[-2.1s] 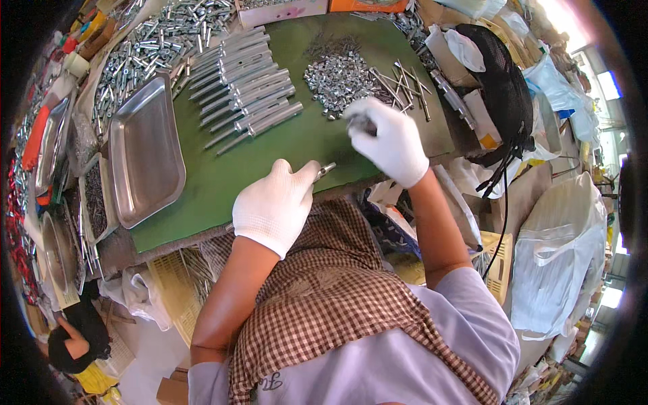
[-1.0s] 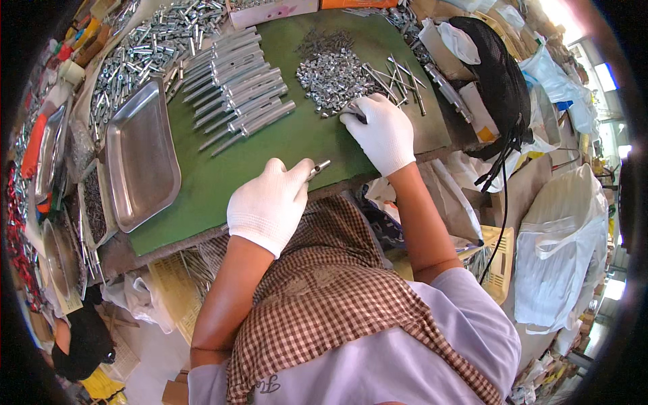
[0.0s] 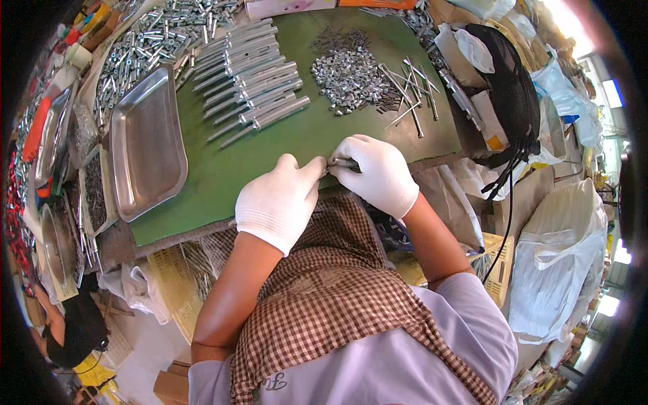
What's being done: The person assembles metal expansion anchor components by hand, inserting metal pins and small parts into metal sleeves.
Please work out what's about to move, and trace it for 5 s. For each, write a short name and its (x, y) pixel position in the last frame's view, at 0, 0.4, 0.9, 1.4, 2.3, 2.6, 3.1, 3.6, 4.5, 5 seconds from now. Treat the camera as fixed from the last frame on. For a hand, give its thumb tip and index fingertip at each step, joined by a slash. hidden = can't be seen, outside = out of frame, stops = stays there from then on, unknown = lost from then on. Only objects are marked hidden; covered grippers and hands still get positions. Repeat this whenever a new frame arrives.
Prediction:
steel tube with protruding rod: (323, 171) (328, 166) (291, 183) hidden hidden hidden hidden hidden hidden hidden
steel tube with protruding rod: (271, 117) (271, 117) (271, 117) (271, 117) (327, 149) (314, 165) (320, 162) (325, 163) stops
small dark metal hand tool: (344, 163) (354, 127) (367, 139) (350, 142) (362, 133) (356, 149) (361, 145) (363, 76) (356, 152) (345, 155)
left hand: (310, 184)/(315, 168) (309, 185)/(319, 164) (319, 179)/(317, 164) (209, 256)/(197, 234) (311, 162)/(314, 135) (305, 174)/(313, 149) (309, 175)/(318, 154) (316, 173)/(319, 164) stops
right hand: (338, 170)/(339, 159) (348, 141)/(338, 138) (375, 120)/(354, 159) (354, 119)/(330, 113) (353, 137)/(336, 138) (341, 153)/(344, 160) (347, 150)/(349, 149) (361, 81)/(365, 77) (348, 155)/(350, 147) (343, 160)/(348, 151)

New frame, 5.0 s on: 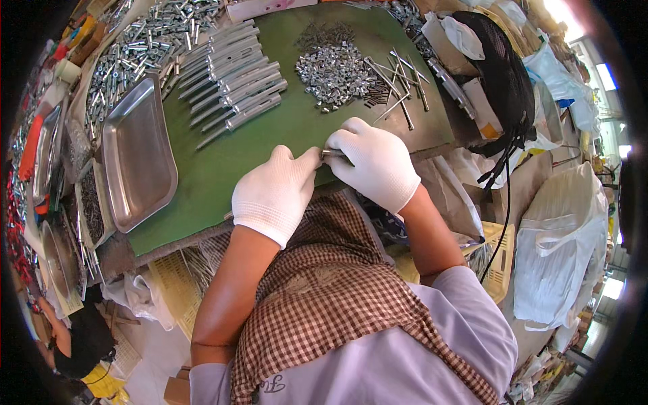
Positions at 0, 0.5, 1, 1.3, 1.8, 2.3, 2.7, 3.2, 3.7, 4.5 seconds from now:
steel tube with protruding rod: (317, 159) (318, 162) (319, 162) (320, 161) (318, 160) (318, 161) (292, 174) hidden hidden hidden
steel tube with protruding rod: (244, 115) (244, 115) (244, 115) (244, 115) (244, 115) (244, 115) (244, 115) (244, 115) (257, 133) (302, 161)
small dark metal hand tool: (335, 153) (353, 96) (346, 110) (353, 137) (338, 153) (361, 114) (365, 127) (348, 137) (352, 146) (341, 135)
left hand: (307, 174)/(308, 158) (309, 173)/(310, 162) (309, 172)/(310, 162) (309, 172)/(310, 162) (308, 174)/(311, 161) (308, 174)/(316, 155) (319, 163)/(308, 157) (225, 213)/(217, 186) (257, 139)/(253, 127) (292, 174)/(302, 149)
right hand: (333, 157)/(338, 148) (345, 103)/(354, 97) (344, 114)/(347, 106) (344, 142)/(345, 131) (336, 157)/(341, 150) (374, 93)/(353, 122) (377, 102)/(354, 139) (348, 104)/(320, 102) (340, 128)/(318, 129) (328, 141)/(332, 156)

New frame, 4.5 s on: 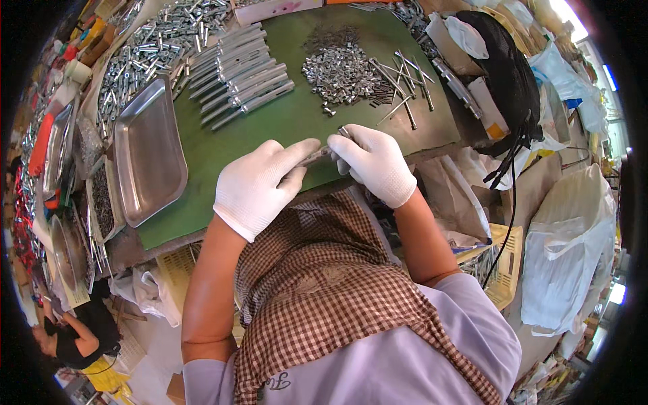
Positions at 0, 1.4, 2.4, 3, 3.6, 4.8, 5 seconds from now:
steel tube with protruding rod: (307, 160) (321, 159) (320, 157) (320, 157) (319, 160) hidden hidden
small dark metal hand tool: (345, 135) (340, 103) (341, 149) (346, 150) (348, 148) (352, 136) (345, 133)
left hand: (297, 172)/(307, 148) (313, 170)/(317, 158) (314, 169)/(315, 157) (314, 170)/(317, 155) (313, 171)/(322, 151) (207, 253)/(196, 236) (253, 118)/(247, 98)
right hand: (332, 140)/(337, 155) (330, 112)/(345, 105) (336, 155)/(340, 146) (336, 157)/(345, 149) (338, 157)/(341, 140) (350, 109)/(327, 103) (338, 108)/(316, 108)

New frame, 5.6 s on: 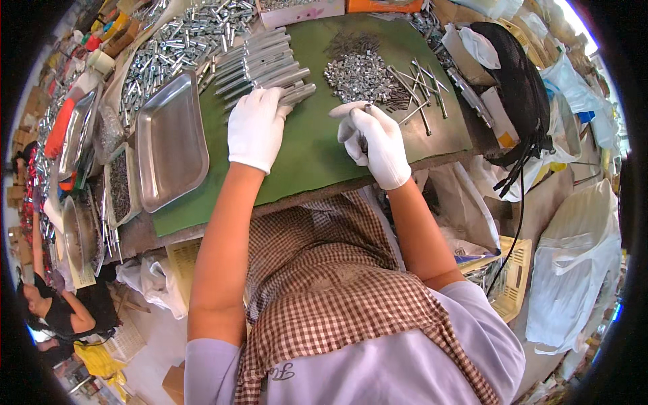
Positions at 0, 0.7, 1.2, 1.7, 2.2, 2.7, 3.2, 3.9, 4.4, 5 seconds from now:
steel tube with protruding rod: (288, 100) (312, 141) (332, 159) (326, 162) (322, 164) (319, 163) (339, 152) (274, 127) stops
steel tube with protruding rod: (281, 95) (290, 109) stops
small dark metal hand tool: (366, 130) (360, 131) (369, 136) (368, 144) (372, 148) (372, 142) (371, 151) (431, 133) (408, 149) (392, 155)
short steel cylinder insert: hidden hidden hidden hidden hidden (355, 151) (369, 124) (362, 131) (356, 137) (357, 153)
left hand: (283, 110)/(278, 92) (304, 156)/(297, 141) (323, 175)/(325, 151) (317, 175)/(316, 150) (313, 178)/(324, 141) (308, 176)/(318, 135) (325, 164)/(322, 150) (364, 117)/(365, 107) (355, 140)/(354, 127) (347, 161)/(348, 152)
right hand: (356, 112)/(336, 114) (352, 132)/(336, 134) (355, 136)/(349, 153) (360, 145)/(346, 156) (354, 158)/(354, 153) (360, 153)/(360, 149) (359, 158)/(357, 137) (411, 128)/(412, 123) (403, 145)/(400, 131) (396, 156)/(388, 145)

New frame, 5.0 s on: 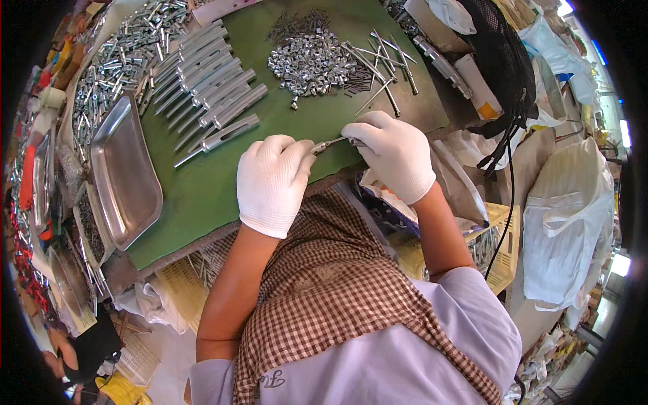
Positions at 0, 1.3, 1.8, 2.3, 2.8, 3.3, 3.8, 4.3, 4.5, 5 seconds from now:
steel tube with protruding rod: (221, 137) (221, 137) (221, 137) (221, 137) (221, 137) (231, 130) (266, 172) (277, 199) (280, 195) (282, 187)
small dark metal hand tool: (357, 143) (378, 82) (346, 130) (320, 156) (353, 154) (340, 155) (457, 121) (385, 160) (377, 163) (357, 160)
short steel cylinder insert: (317, 148) (318, 148) (319, 145) (313, 151) (320, 145) (316, 157) (423, 71) (340, 133) (335, 144) (317, 163)
long thin steel pin: (335, 141) (352, 133) (332, 140) (322, 148) (312, 156) (302, 164) (346, 127) (315, 161) hidden hidden
left hand: (307, 158)/(307, 148) (310, 156)/(310, 148) (310, 156)/(308, 148) (307, 160)/(306, 149) (311, 153)/(309, 144) (241, 137)/(233, 122) (270, 179)/(266, 151) (300, 205)/(287, 160) (297, 200)/(290, 162) (279, 200)/(295, 167)
right hand: (363, 143)/(352, 133) (367, 83)/(368, 77) (342, 130)/(337, 125) (330, 147)/(320, 138) (348, 152)/(328, 130) (334, 158)/(327, 148) (404, 99)/(392, 48) (325, 159)/(318, 122) (324, 164)/(319, 131) (313, 174)/(305, 158)

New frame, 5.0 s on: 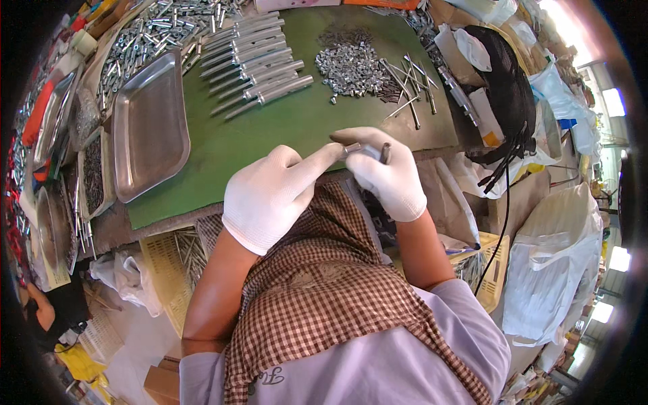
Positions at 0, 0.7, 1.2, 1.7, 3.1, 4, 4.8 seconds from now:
steel tube with protruding rod: (275, 94) (275, 94) (275, 94) (275, 94) (275, 94) (275, 94) (288, 100)
small dark metal hand tool: (385, 154) (387, 105) (367, 106) (349, 156) (349, 151) (373, 118) (366, 137)
short steel cylinder insert: (351, 149) (333, 155) (338, 153) (333, 156) hidden hidden hidden
left hand: (306, 178)/(330, 149) (310, 170)/(316, 157) (317, 168)/(319, 157) (316, 168)/(319, 155) (315, 169)/(322, 150) (311, 167)/(306, 156) (290, 108)/(282, 95)
right hand: (345, 159)/(338, 145) (375, 106)/(366, 96) (359, 111)/(362, 102) (345, 154)/(346, 146) (341, 156)/(347, 141) (381, 100)/(357, 126) (361, 124)/(338, 123)

